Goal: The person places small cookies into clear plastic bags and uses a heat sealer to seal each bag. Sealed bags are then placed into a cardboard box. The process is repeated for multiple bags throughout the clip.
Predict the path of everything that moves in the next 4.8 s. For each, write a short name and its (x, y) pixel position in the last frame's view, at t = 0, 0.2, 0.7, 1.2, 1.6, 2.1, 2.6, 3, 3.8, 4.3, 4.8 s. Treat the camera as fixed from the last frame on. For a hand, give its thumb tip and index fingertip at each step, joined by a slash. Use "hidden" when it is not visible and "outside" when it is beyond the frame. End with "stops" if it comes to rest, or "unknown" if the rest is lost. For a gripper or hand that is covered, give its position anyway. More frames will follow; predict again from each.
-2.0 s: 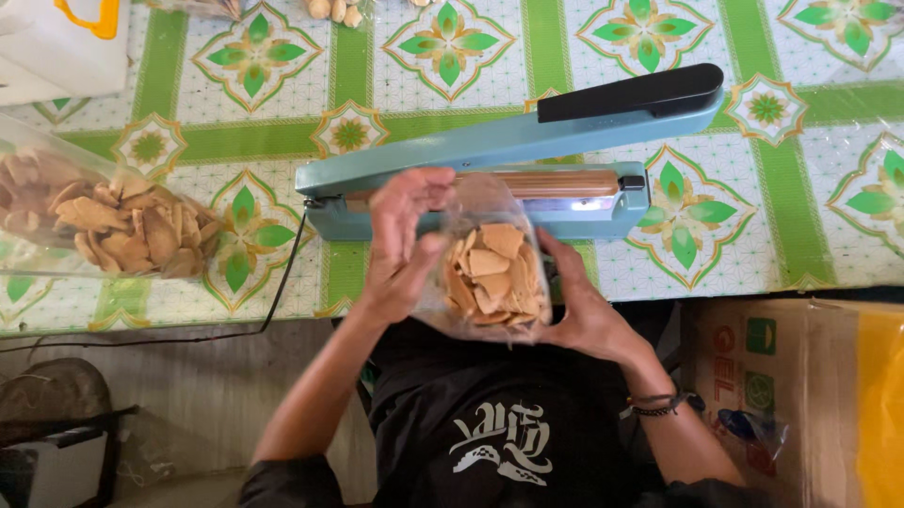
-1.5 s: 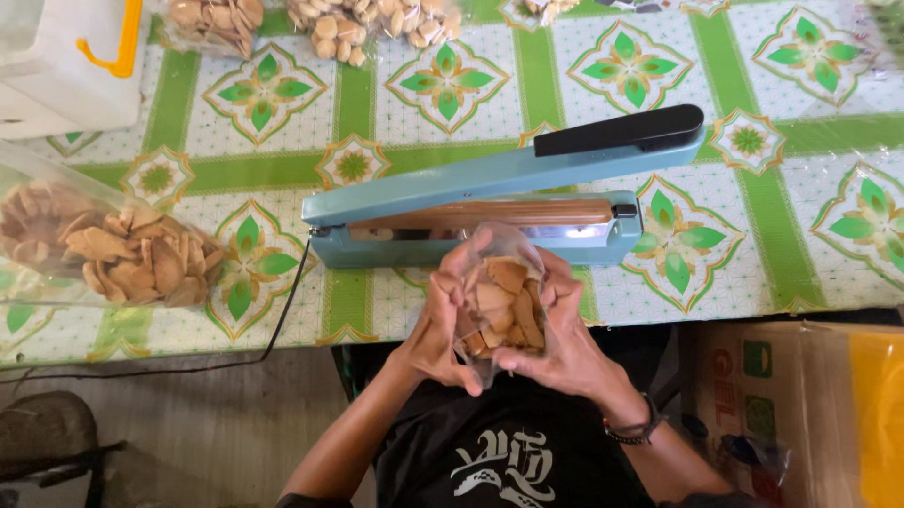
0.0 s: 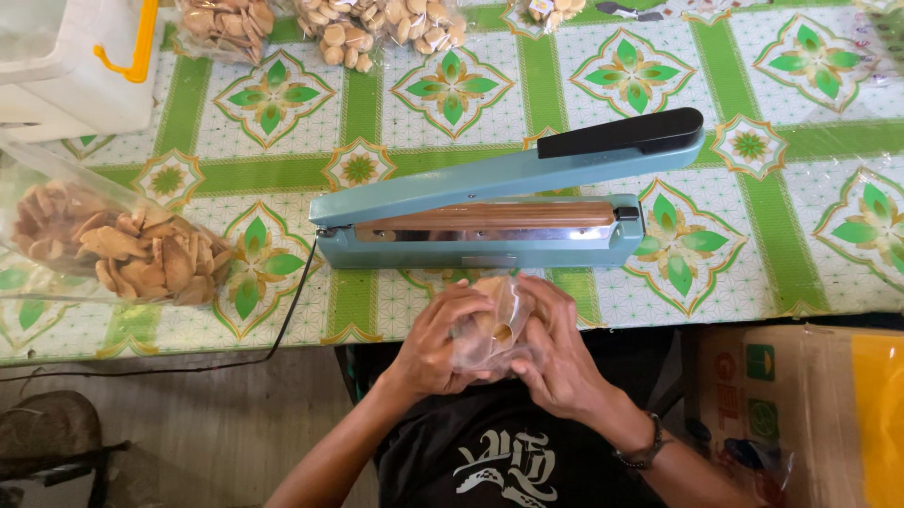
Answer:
clear plastic bag of cookies: (493, 329) (493, 319) (485, 318) (486, 330) (492, 347) (495, 311) (512, 299) (518, 295) (516, 298) (517, 304) (537, 351)
left hand: (494, 373)/(488, 326) (476, 339)/(483, 319) (459, 305)/(477, 295) (452, 318)/(469, 312) (456, 376)/(478, 370) (462, 297)/(481, 289) (476, 273)/(494, 274) (490, 266)/(502, 273) (503, 270)/(465, 254) (509, 281)/(490, 256) (464, 317)/(521, 278)
right hand: (510, 360)/(512, 320) (513, 350)/(509, 326) (494, 324)/(510, 300) (504, 327)/(500, 312) (516, 379)/(502, 343) (514, 312)/(520, 299) (532, 278)/(533, 270) (537, 264)/(532, 265) (529, 273)/(575, 249) (530, 283)/(554, 256) (542, 277)/(538, 269)

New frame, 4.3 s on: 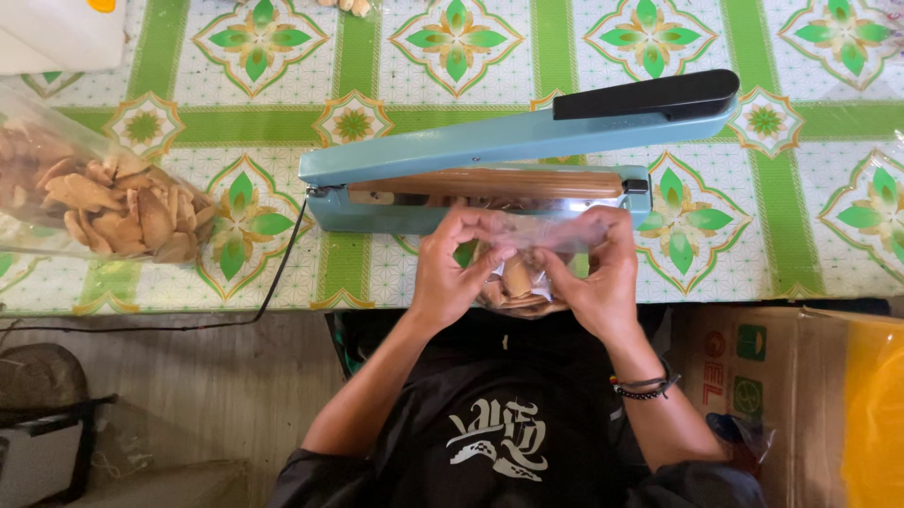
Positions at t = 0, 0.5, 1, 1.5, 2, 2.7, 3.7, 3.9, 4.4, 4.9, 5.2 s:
clear plastic bag of cookies: (520, 275) (539, 325) (529, 240) stops
blue heat sealer with black handle: (492, 172) (492, 172) (492, 172) (492, 172) (483, 183) (487, 186) (478, 188) (475, 188) (474, 187) (475, 186) (487, 175)
left hand: (512, 251)/(494, 223) (465, 286)/(525, 248) (457, 229)/(543, 233) (457, 228)/(540, 232) (457, 231)/(542, 235) (471, 221)/(544, 226) (506, 221)/(527, 234) (505, 219)/(526, 233) (504, 218)/(524, 231) (505, 219)/(525, 232) (511, 239)/(516, 231)
right hand: (535, 253)/(562, 225) (548, 247)/(545, 238) (530, 176)/(539, 175) (692, 35)/(662, 27) (514, 142)/(524, 132) (515, 149)/(535, 153) (515, 149)/(527, 136) (514, 144)/(530, 132) (519, 139)/(536, 128) (519, 134)/(532, 121) (527, 52)/(538, 39)

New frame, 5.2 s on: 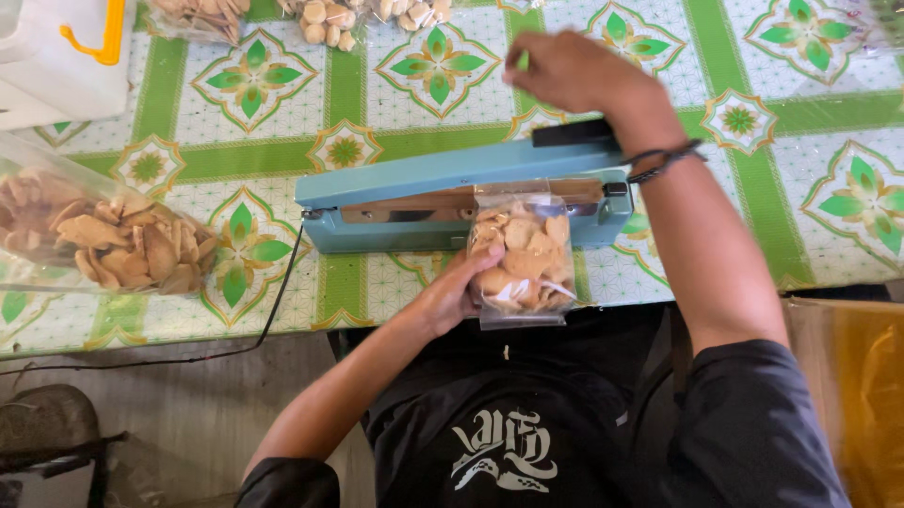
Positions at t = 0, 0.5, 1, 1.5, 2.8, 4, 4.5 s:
clear plastic bag of cookies: (521, 260) (502, 292) (498, 301) (511, 295) (468, 314) (241, 41) (241, 41)
clear plastic bag of cookies: (138, 246) (138, 246) (138, 246) (138, 246) (138, 246) (138, 246) (144, 266)
left hand: (499, 257)/(506, 248) (501, 341)/(464, 231) (482, 292)/(474, 292) (523, 304)/(458, 228) (433, 297)/(434, 263) (96, 233)/(44, 218) (9, 250)/(36, 257)
right hand: (500, 82)/(510, 68) (517, 257)/(514, 244) (520, 289)/(514, 273) (543, 269)/(548, 265) (495, 276)/(492, 254) (497, 341)/(485, 313) (493, 339)/(482, 305)

